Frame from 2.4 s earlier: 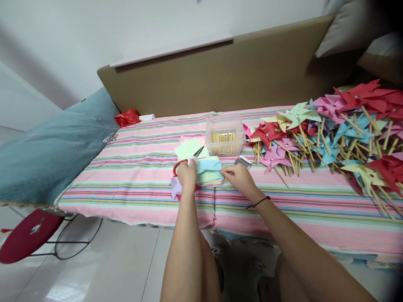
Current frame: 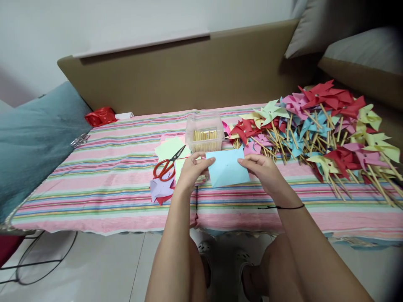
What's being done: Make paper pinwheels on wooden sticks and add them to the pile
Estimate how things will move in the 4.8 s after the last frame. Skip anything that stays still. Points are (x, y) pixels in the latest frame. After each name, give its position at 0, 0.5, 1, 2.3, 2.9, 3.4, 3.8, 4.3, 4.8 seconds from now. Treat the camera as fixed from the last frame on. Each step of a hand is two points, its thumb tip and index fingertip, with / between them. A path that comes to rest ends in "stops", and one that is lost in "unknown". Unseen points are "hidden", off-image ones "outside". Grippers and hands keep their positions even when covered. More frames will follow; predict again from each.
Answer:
light blue pinwheel paper: (227, 167) (224, 169) (225, 165) (219, 161) (222, 164) stops
left hand: (215, 158)/(211, 157) (205, 146)/(217, 149) (228, 162)/(220, 154) (220, 160)/(209, 153) (225, 163)/(214, 155) (226, 159)/(216, 155) (226, 162)/(214, 153) stops
right hand: (237, 160)/(242, 167) (243, 167)/(237, 173) (240, 162)/(236, 163) (238, 159)/(237, 148) (231, 161)/(233, 161) (229, 162)/(233, 160) (229, 164)/(232, 161) (228, 163)/(233, 157) (226, 161)/(238, 147)

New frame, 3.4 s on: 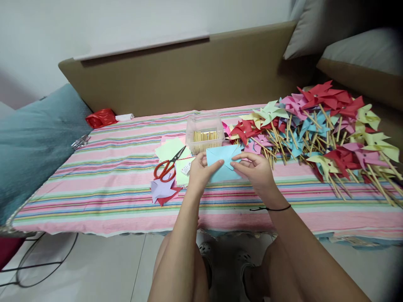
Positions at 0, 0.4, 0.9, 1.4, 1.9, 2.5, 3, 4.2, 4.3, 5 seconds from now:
light blue pinwheel paper: (225, 163) (223, 164) (223, 164) (223, 164) (224, 166) (224, 178) (227, 181) (227, 171) (229, 169) (225, 184)
left hand: (227, 159)/(216, 155) (226, 162)/(215, 154) (226, 164)/(213, 154) (225, 163)/(213, 155) (213, 151)/(206, 152) (219, 161)/(212, 155) (227, 175)/(219, 163) (220, 160)/(210, 157) (215, 154)/(209, 155) (221, 161)/(222, 169)
right hand: (230, 163)/(233, 160) (230, 164)/(232, 161) (229, 164)/(233, 158) (227, 162)/(239, 148) (227, 164)/(238, 148) (224, 179)/(226, 159) (227, 179)/(226, 157) (228, 170)/(234, 153) (230, 166)/(237, 151) (226, 184)/(226, 163)

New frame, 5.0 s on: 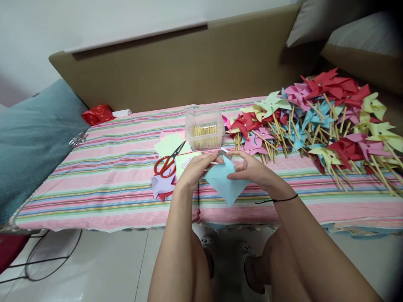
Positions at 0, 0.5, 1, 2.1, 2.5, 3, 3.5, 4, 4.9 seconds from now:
light blue pinwheel paper: (226, 178) (229, 176) (228, 177) (227, 161) (225, 162) (226, 163) (224, 163) (224, 162) (231, 159)
left hand: (222, 154)/(222, 163) (230, 173)/(222, 166) (231, 176)/(220, 165) (229, 157)/(210, 146) (227, 157)/(210, 148) (228, 159)/(212, 148) (226, 158)/(214, 149) (226, 159)/(214, 148) (221, 153)/(216, 156)
right hand: (227, 178)/(226, 157) (227, 176)/(226, 154) (227, 175)/(227, 152) (227, 157)/(238, 142) (226, 159)/(237, 142) (227, 160)/(236, 145) (225, 160)/(236, 143) (225, 160)/(237, 142) (231, 156)/(233, 155)

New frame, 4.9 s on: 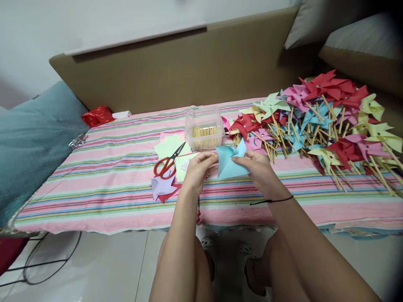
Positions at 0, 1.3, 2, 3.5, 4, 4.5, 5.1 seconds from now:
light blue pinwheel paper: (231, 160) (230, 162) (227, 163) (226, 163) (226, 174) (225, 174) (218, 159)
left hand: (221, 154)/(216, 158) (233, 166)/(217, 159) (229, 161)/(213, 155) (224, 162)/(209, 154) (227, 176)/(216, 160) (225, 176)/(214, 163) (217, 160)/(214, 161)
right hand: (230, 157)/(233, 157) (229, 159)/(232, 158) (228, 161)/(229, 158) (226, 160)/(235, 150) (227, 174)/(232, 157) (225, 169)/(229, 152) (228, 163)/(225, 165)

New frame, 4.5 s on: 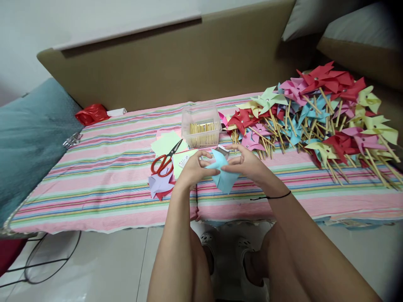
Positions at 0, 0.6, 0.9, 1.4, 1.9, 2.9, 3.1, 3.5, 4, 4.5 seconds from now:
light blue pinwheel paper: (222, 170) (215, 155) (218, 155) (221, 155) (222, 157) (224, 162) (222, 162) (220, 160) (193, 151) (194, 150)
left hand: (222, 172)/(211, 159) (214, 157)/(211, 158) (218, 156)/(216, 154) (224, 157)/(217, 152) (224, 159)/(215, 150) (225, 163)/(210, 147) (223, 161)/(207, 148) (221, 160)/(203, 147) (191, 150)/(174, 144) (191, 149)/(176, 144)
right hand: (222, 165)/(226, 148) (224, 159)/(221, 161) (222, 157)/(223, 156) (222, 155)/(240, 141) (223, 157)/(236, 140) (223, 163)/(233, 146) (222, 161)/(232, 145) (219, 159)/(230, 142) (221, 150)/(219, 153) (230, 158)/(222, 157)

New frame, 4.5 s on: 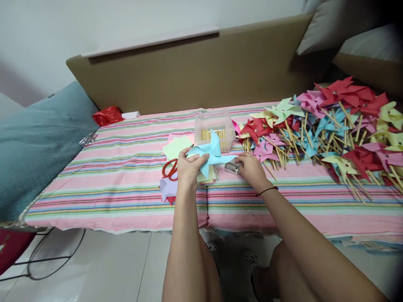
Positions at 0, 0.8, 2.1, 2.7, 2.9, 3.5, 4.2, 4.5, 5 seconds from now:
light blue pinwheel paper: (210, 155) (211, 156) (222, 159) (232, 158) (232, 157) (234, 158) stops
small metal pin: hidden hidden (253, 154) (237, 159) stops
left hand: (209, 154)/(192, 148) (211, 155)/(194, 148) (223, 158)/(203, 149) (232, 159)/(209, 148) (233, 159)/(209, 147) (237, 159)/(212, 146) stops
right hand: (243, 165)/(234, 164) (239, 168)/(237, 172) (253, 152)/(254, 153) (238, 160)/(238, 160) (239, 160)/(239, 159) (240, 160)/(239, 161) (239, 160)/(239, 160) (239, 160)/(239, 161) (238, 161)/(255, 146)

